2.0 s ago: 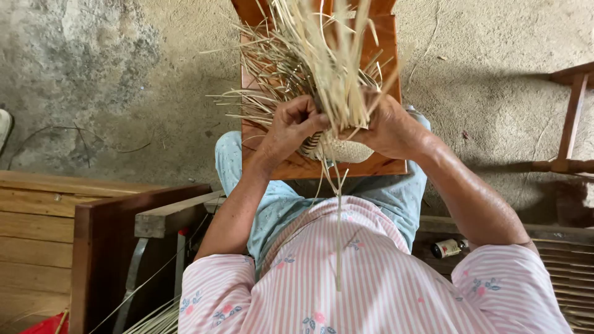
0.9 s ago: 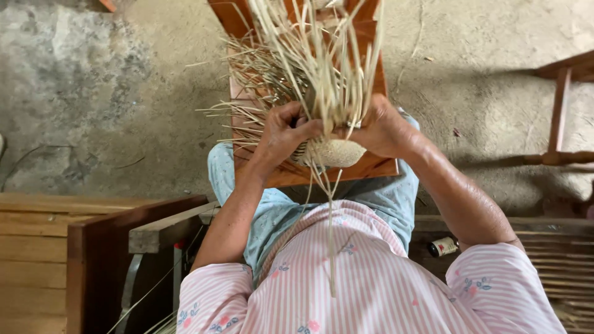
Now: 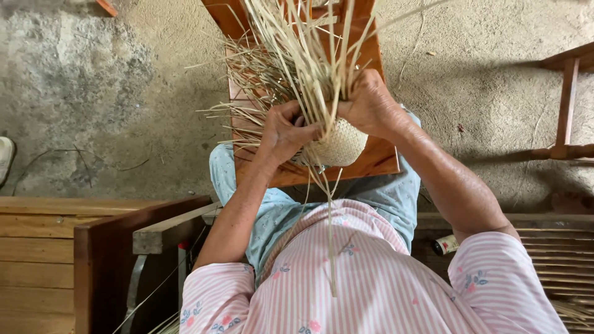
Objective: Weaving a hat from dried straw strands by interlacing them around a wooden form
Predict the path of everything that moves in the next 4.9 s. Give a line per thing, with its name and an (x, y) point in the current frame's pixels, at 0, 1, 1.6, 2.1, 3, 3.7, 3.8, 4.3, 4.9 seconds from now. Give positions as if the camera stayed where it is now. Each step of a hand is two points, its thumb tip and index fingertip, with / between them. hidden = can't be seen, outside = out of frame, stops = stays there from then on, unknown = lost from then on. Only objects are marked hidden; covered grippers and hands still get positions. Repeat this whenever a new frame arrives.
left hand: (325, 119)/(319, 101) (335, 124)/(318, 96) (343, 123)/(323, 89) (345, 122)/(325, 83) (343, 115)/(318, 82) (339, 120)/(323, 73) (334, 121)/(321, 76) (327, 75)/(327, 79) (344, 107)/(338, 89)
right hand: (325, 113)/(346, 112) (334, 121)/(335, 107) (336, 113)/(346, 114) (345, 143)/(348, 134) (351, 105)/(354, 106) (339, 102)/(348, 100) (326, 105)/(332, 99) (351, 120)/(347, 115) (358, 110)/(363, 114)

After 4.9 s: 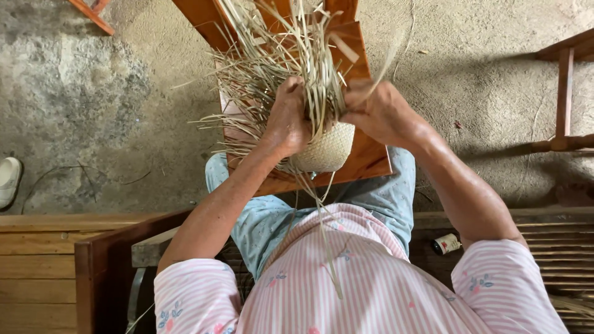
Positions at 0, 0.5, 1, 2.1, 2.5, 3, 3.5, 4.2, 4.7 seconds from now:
partly woven straw hat on wooden form: (316, 126) (317, 127) (317, 126) (317, 126) (318, 126) (317, 127) (317, 131) (299, 133) (298, 136)
left hand: (329, 115)/(322, 98) (323, 120)/(314, 98) (315, 116)/(317, 100) (319, 124)/(313, 81) (314, 121)/(313, 94) (310, 108)/(319, 89) (325, 105)/(330, 104) (291, 74)/(291, 78) (250, 61)/(286, 81)
right hand: (342, 118)/(346, 121) (339, 125)/(344, 120) (336, 108)/(328, 103) (335, 99)/(338, 98) (350, 113)/(354, 112) (346, 113)/(348, 112) (349, 122)/(357, 110) (273, 136)/(288, 94) (278, 108)/(273, 108)

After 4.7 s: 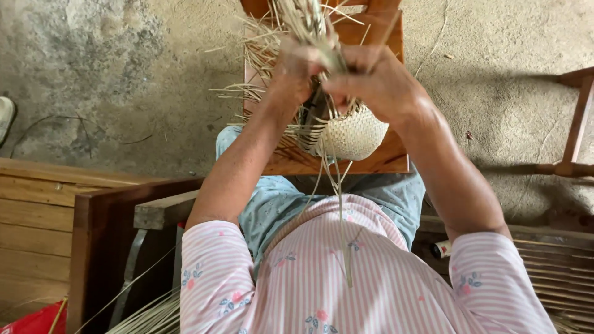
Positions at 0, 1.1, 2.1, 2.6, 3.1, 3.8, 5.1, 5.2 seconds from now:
partly woven straw hat on wooden form: (340, 117) (348, 107) stops
left hand: (308, 26)/(333, 57) (296, 93)/(308, 91) (323, 124)/(308, 126) (376, 156)/(374, 123) (374, 151)/(374, 122) (369, 101)/(372, 102) (319, 123)/(310, 124) (318, 122)/(309, 120)
right hand: (326, 84)/(320, 82) (440, 138)/(456, 121) (384, 102)/(383, 106) (378, 104)/(382, 105) (379, 114)/(379, 102) (390, 113)/(403, 81) (410, 91)/(395, 103) (407, 108)/(390, 110)

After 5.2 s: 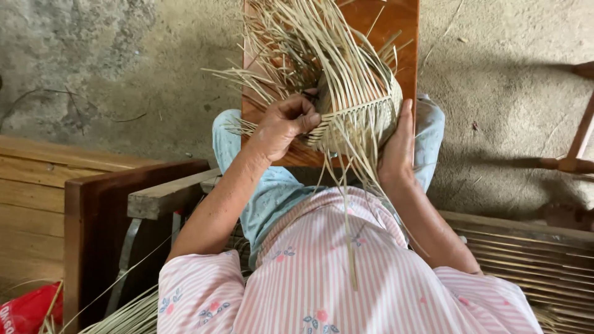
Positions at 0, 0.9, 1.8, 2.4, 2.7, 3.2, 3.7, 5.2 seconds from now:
partly woven straw hat on wooden form: (353, 105) (354, 114) (339, 113) (354, 113) (354, 114) (352, 117) (347, 120) (354, 117)
left hand: (321, 117)/(312, 115) (319, 136)/(314, 135) (318, 137)/(317, 128) (320, 138)/(319, 137) (324, 139)/(318, 134) (328, 139)/(325, 137) (325, 140)/(322, 133) (338, 143)/(318, 137)
right hand: (417, 106)/(398, 104) (390, 128)/(438, 95) (316, 131)/(363, 75) (386, 163)/(425, 107) (365, 148)/(362, 135) (337, 150)/(340, 127) (322, 141)/(331, 119) (331, 151)/(332, 130)

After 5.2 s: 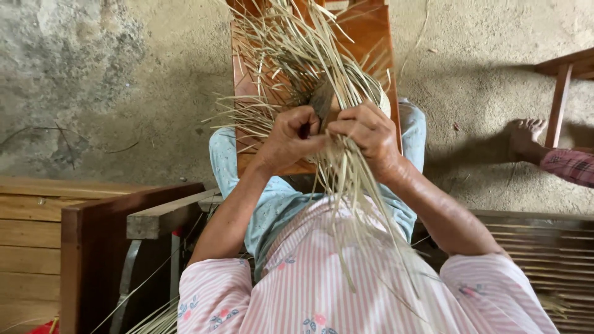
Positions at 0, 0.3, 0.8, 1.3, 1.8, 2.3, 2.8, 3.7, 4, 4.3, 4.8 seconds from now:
left hand: (333, 139)/(313, 137) (333, 132)/(316, 136) (332, 129)/(316, 135) (334, 131)/(313, 136) (338, 132)/(315, 135) (341, 131)/(316, 135) (350, 130)/(320, 132) (352, 128)/(338, 120) (347, 124)/(332, 123) (348, 128)/(324, 123) (336, 126)/(317, 106)
right hand: (328, 145)/(327, 126) (336, 157)/(344, 151) (338, 153)/(340, 150) (346, 153)/(343, 139) (346, 132)/(344, 128) (354, 113)/(346, 111) (372, 78)/(339, 83) (362, 127)/(347, 125) (351, 136)/(352, 123) (368, 139)/(355, 122) (368, 140)/(355, 122)

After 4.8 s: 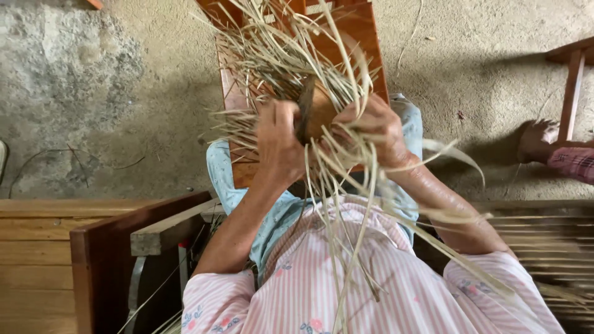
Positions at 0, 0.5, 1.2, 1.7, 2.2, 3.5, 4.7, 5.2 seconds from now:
left hand: (320, 134)/(299, 115) (335, 142)/(323, 94) (328, 146)/(325, 94) (332, 150)/(331, 86) (349, 146)/(358, 103) (353, 130)/(342, 113) (348, 125)/(338, 107) (335, 125)/(340, 104)
right hand: (351, 146)/(340, 127) (350, 165)/(350, 146) (358, 148)/(355, 141) (356, 138)/(366, 116) (356, 129)/(363, 120) (358, 128)/(363, 114) (351, 147)/(348, 132) (374, 157)/(357, 136)

